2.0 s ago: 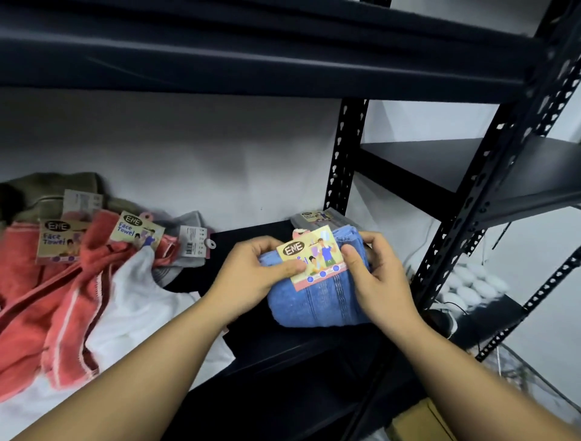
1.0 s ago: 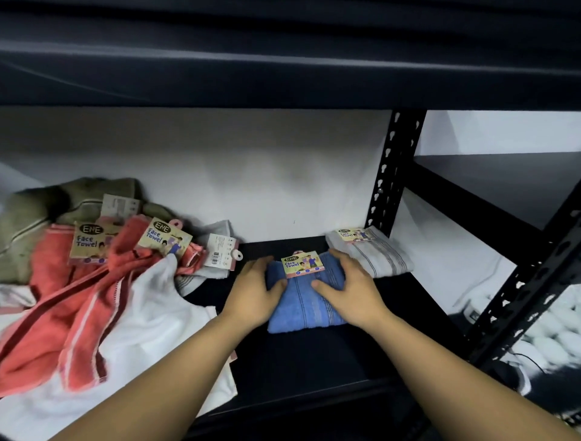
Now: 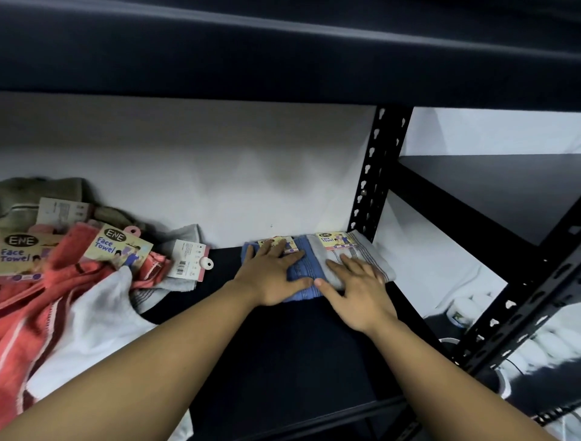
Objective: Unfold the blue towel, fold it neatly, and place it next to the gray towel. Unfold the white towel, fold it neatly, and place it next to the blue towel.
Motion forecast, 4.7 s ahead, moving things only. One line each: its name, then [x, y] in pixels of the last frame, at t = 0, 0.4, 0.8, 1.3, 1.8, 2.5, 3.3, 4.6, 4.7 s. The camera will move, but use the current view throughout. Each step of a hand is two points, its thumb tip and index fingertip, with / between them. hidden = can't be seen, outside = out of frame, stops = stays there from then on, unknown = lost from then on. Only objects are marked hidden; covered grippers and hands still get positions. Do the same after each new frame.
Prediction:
blue face towel: [300, 270] [296, 268] [257, 285] stops
white face towel: [95, 332] [95, 332] [95, 332] [119, 417] [151, 384] [223, 361] [231, 413] [262, 355] [262, 372]
left hand: [311, 278]/[302, 248] [309, 274]/[299, 241] [229, 328]/[227, 287] [138, 376]/[143, 329] [165, 333]/[156, 301] [225, 216]/[218, 218] [265, 231]/[263, 224] [142, 363]/[147, 353] [139, 408]/[145, 395]
right hand: [320, 278]/[329, 258] [316, 281]/[328, 254] [305, 278]/[321, 253] [158, 351]/[183, 337] [195, 329]/[205, 314] [293, 284]/[298, 248] [229, 278]/[252, 271] [361, 359]/[362, 353] [357, 387]/[359, 376]

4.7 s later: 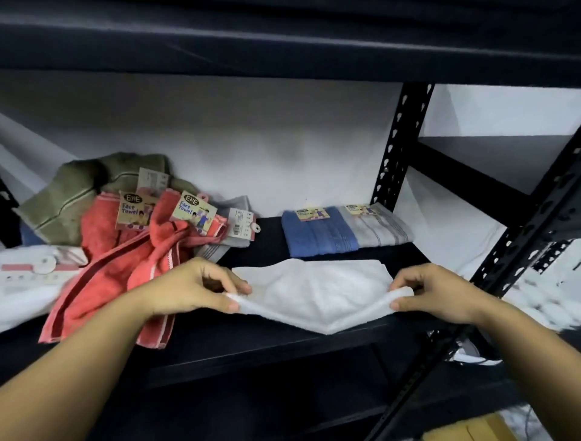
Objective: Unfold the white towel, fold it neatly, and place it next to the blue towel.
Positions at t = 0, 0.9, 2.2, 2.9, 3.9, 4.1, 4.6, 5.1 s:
white face towel: [318, 294] [304, 305] [314, 310] [313, 310] [308, 310] [309, 310] [312, 310] [309, 318]
left hand: [234, 313]/[238, 303] [260, 284]/[251, 258] [250, 273]/[240, 280] [239, 275]/[240, 274] [238, 271]/[233, 277] [237, 276]/[236, 274] [272, 267]/[273, 257] [322, 274]/[333, 272]
right hand: [389, 307]/[391, 299] [345, 287]/[365, 262] [382, 271]/[399, 278] [383, 268]/[387, 270] [379, 272]/[381, 283] [371, 275]/[381, 284] [358, 276]/[380, 270] [335, 309]/[344, 276]

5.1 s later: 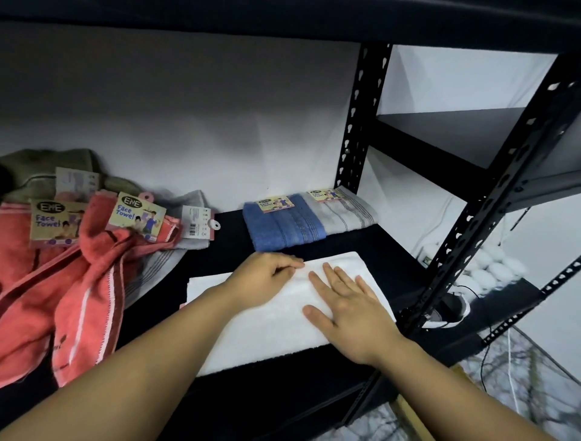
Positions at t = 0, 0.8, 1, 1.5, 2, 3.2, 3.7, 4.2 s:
white face towel: [281, 318] [287, 319] [287, 320] [275, 308] [282, 300] [312, 284] [265, 318] [251, 318]
left hand: [291, 268]/[303, 264] [305, 285]/[305, 257] [302, 286]/[305, 257] [254, 290]/[249, 261] [253, 299]/[239, 261] [299, 298]/[307, 278] [221, 329]/[217, 293] [216, 329]/[218, 294]
right hand: [308, 305]/[314, 268] [319, 278]/[330, 248] [322, 285]/[337, 255] [277, 278]/[281, 249] [313, 270]/[321, 243] [324, 235]/[315, 223] [228, 304]/[224, 294] [216, 291]/[222, 272]

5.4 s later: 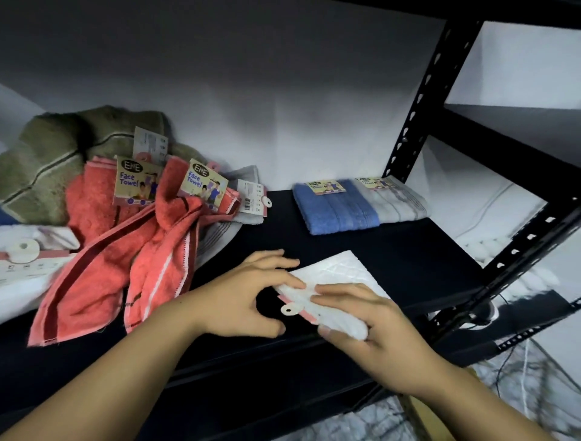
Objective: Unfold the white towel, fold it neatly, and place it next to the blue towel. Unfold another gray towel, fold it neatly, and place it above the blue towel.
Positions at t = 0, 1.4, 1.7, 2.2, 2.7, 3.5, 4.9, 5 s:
white face towel: [334, 286] [477, 235] [467, 248] [467, 250] [466, 252] [468, 257] stops
gray striped face towel: [222, 232] [222, 232] [222, 232] [222, 232] [222, 232] [222, 232] [239, 237] [244, 233]
left hand: [283, 325]/[305, 287] [397, 223]/[400, 216] [400, 240]/[387, 228] [433, 279]/[397, 237] [430, 282]/[400, 235] [272, 246]/[261, 214] [238, 232]/[219, 192] [238, 228]/[219, 188]
right hand: [321, 327]/[310, 298] [450, 193]/[450, 205] [419, 209]/[443, 203] [412, 234]/[444, 222] [414, 234]/[444, 218] [297, 237]/[312, 205] [282, 185]/[286, 187] [286, 178]/[291, 180]

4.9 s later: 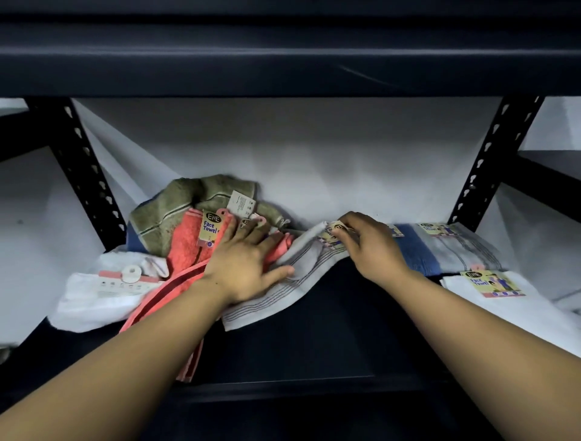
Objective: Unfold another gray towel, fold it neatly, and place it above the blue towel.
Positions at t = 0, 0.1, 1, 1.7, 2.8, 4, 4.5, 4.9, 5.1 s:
gray striped face towel: [295, 273] [300, 269] [353, 286] [454, 315] [427, 321] [366, 320] [366, 319] [377, 321] [368, 319]
left hand: [294, 268]/[281, 232] [294, 265]/[282, 229] [339, 270]/[326, 247] [460, 201]/[455, 193] [430, 221]/[414, 214] [292, 289]/[285, 287] [289, 293]/[287, 290] [363, 368]/[355, 326] [352, 331]/[350, 325]
right hand: [336, 229]/[340, 231] [340, 224]/[344, 226] [414, 231]/[413, 233] [513, 233]/[515, 223] [439, 261]/[429, 259] [427, 287]/[435, 278] [422, 286]/[440, 286] [401, 316]/[409, 314] [389, 338]/[391, 321]

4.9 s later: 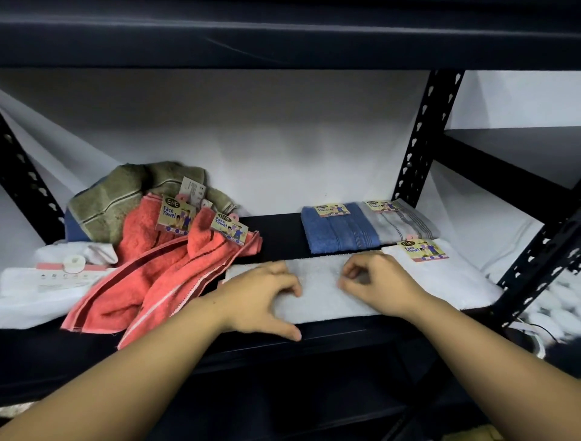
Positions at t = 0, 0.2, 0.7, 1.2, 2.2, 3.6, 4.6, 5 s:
gray striped face towel: [316, 289] [308, 288] [310, 291] [333, 286] [330, 273] [310, 276] [305, 275] [304, 275]
left hand: [300, 331]/[297, 296] [293, 300]/[292, 296] [281, 290]/[293, 296] [326, 299]/[317, 281] [342, 281]/[341, 285] [379, 305]/[379, 296] [378, 307]/[377, 297] [365, 313]/[369, 304]
right hand: [339, 283]/[346, 281] [326, 303]/[329, 288] [341, 308]/[336, 291] [381, 290]/[372, 285] [362, 286]/[364, 271] [403, 306]/[404, 304] [385, 297]/[401, 306] [382, 299]/[398, 304]

